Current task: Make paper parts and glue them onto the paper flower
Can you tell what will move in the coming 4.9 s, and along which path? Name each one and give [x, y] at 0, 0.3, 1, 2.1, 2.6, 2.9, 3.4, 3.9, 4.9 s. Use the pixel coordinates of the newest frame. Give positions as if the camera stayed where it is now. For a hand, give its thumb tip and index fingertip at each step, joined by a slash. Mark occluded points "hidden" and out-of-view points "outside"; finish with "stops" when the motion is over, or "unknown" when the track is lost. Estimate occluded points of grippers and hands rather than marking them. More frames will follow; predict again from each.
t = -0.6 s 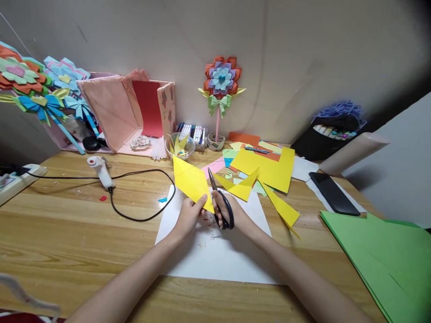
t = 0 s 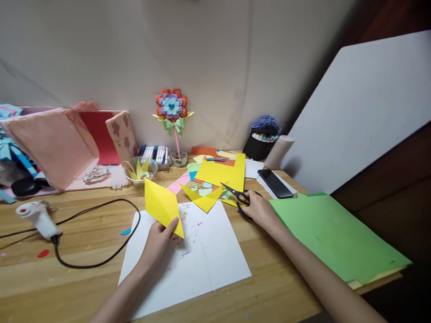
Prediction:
yellow diamond-shaped paper: [162, 205] [168, 206] [182, 219] [181, 221] [181, 221] [181, 220] [177, 221] [181, 227] [181, 229]
black scissors: [238, 196] [240, 199] [198, 184] [137, 162] [141, 161] [155, 151] [210, 179] [218, 183] [218, 183]
pointed yellow paper offcuts: [207, 200] [211, 200] [202, 199] [136, 164] [143, 165] [143, 168] [143, 168] [143, 168] [137, 167]
left hand: [180, 218]/[174, 233] [186, 222]/[179, 238] [185, 224]/[185, 241] [166, 217]/[164, 225] [166, 216]/[164, 226] [169, 218]/[165, 227] [165, 214]/[163, 223] [167, 218]/[166, 226] [166, 220]/[166, 227]
right hand: [241, 206]/[245, 200] [243, 206]/[243, 202] [200, 188]/[203, 186] [147, 168]/[150, 163] [146, 169]/[154, 165] [153, 156]/[163, 157] [213, 181]/[215, 181] [159, 183]/[163, 187] [145, 178]/[153, 175]

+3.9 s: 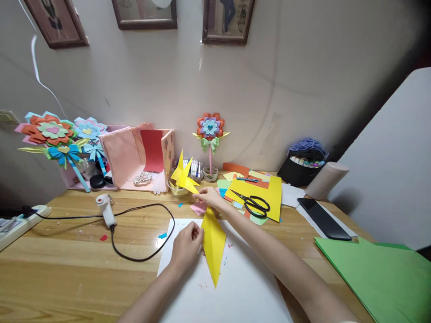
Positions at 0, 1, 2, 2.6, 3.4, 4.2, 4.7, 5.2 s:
yellow diamond-shaped paper: [213, 242] [214, 245] [214, 246] [213, 246] [212, 235] [222, 242] [222, 237] [220, 237]
pointed yellow paper offcuts: [183, 178] [178, 176] [180, 172] [175, 184] [181, 182] stops
left hand: [201, 229]/[199, 238] [200, 231]/[199, 239] [200, 232]/[200, 239] [200, 232]/[200, 238] [209, 230]/[208, 230] [223, 265]/[219, 256] [220, 257]/[220, 260] [219, 255]/[219, 255]
right hand: [194, 194]/[196, 198] [183, 187]/[189, 185] [185, 160]/[180, 160] [174, 184]/[175, 182] [220, 235]/[215, 237] [225, 238]/[224, 227] [225, 261]/[226, 263] [224, 256]/[224, 259]

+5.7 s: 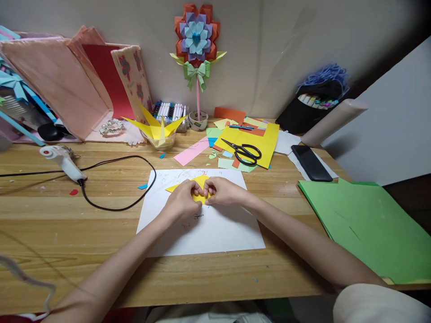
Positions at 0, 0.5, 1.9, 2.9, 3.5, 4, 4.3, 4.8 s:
yellow diamond-shaped paper: [200, 187] [202, 187] [208, 220] [208, 204] [216, 191] [215, 179] [208, 183] [206, 184]
left hand: [196, 203]/[200, 196] [195, 203]/[200, 195] [207, 199]/[207, 206] [203, 204]/[208, 203] [204, 209]/[215, 206] [215, 209]/[221, 211] [217, 207]/[206, 232] [205, 201]/[204, 204]
right hand: [207, 203]/[206, 197] [208, 208]/[206, 202] [213, 199]/[212, 201] [215, 199]/[212, 201] [221, 205]/[212, 204] [228, 197]/[221, 194] [221, 194]/[215, 194] [215, 198]/[213, 201]

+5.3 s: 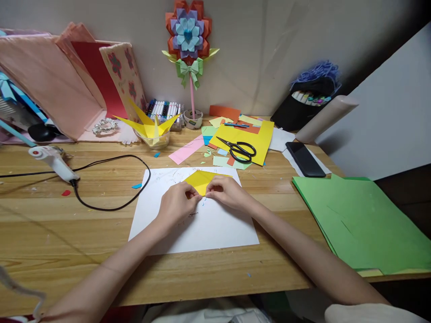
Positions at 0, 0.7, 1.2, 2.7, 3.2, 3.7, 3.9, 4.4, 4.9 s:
yellow diamond-shaped paper: [200, 181] [200, 183] [201, 184] [194, 182] [200, 179] [200, 179] [200, 179] [200, 210] [199, 208]
right hand: [207, 194]/[207, 195] [206, 198]/[212, 188] [211, 196]/[215, 188] [211, 193]/[210, 195] [209, 196]/[205, 195] [206, 194]/[205, 196] [206, 194]/[204, 195] [208, 193]/[206, 195] [205, 192]/[200, 195]

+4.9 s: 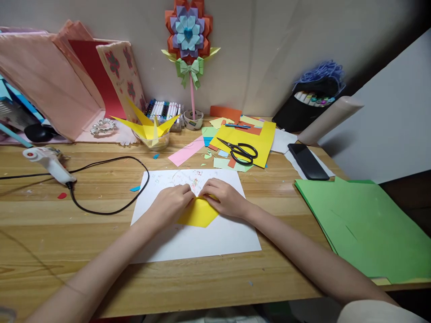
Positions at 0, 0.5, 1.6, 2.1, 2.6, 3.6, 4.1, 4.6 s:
yellow diamond-shaped paper: [199, 213] [200, 213] [203, 219] [204, 219] [204, 214] [203, 185] [199, 188] [197, 188]
left hand: [189, 198]/[191, 200] [191, 209]/[194, 203] [190, 207]/[190, 206] [194, 207]/[193, 206] [193, 202]/[197, 206] stops
right hand: [205, 196]/[200, 199] [205, 202]/[204, 204] [199, 204]/[201, 204] [202, 204]/[202, 206] [202, 201]/[200, 203] [211, 195]/[205, 198] [203, 205]/[202, 204] [201, 200]/[204, 200]

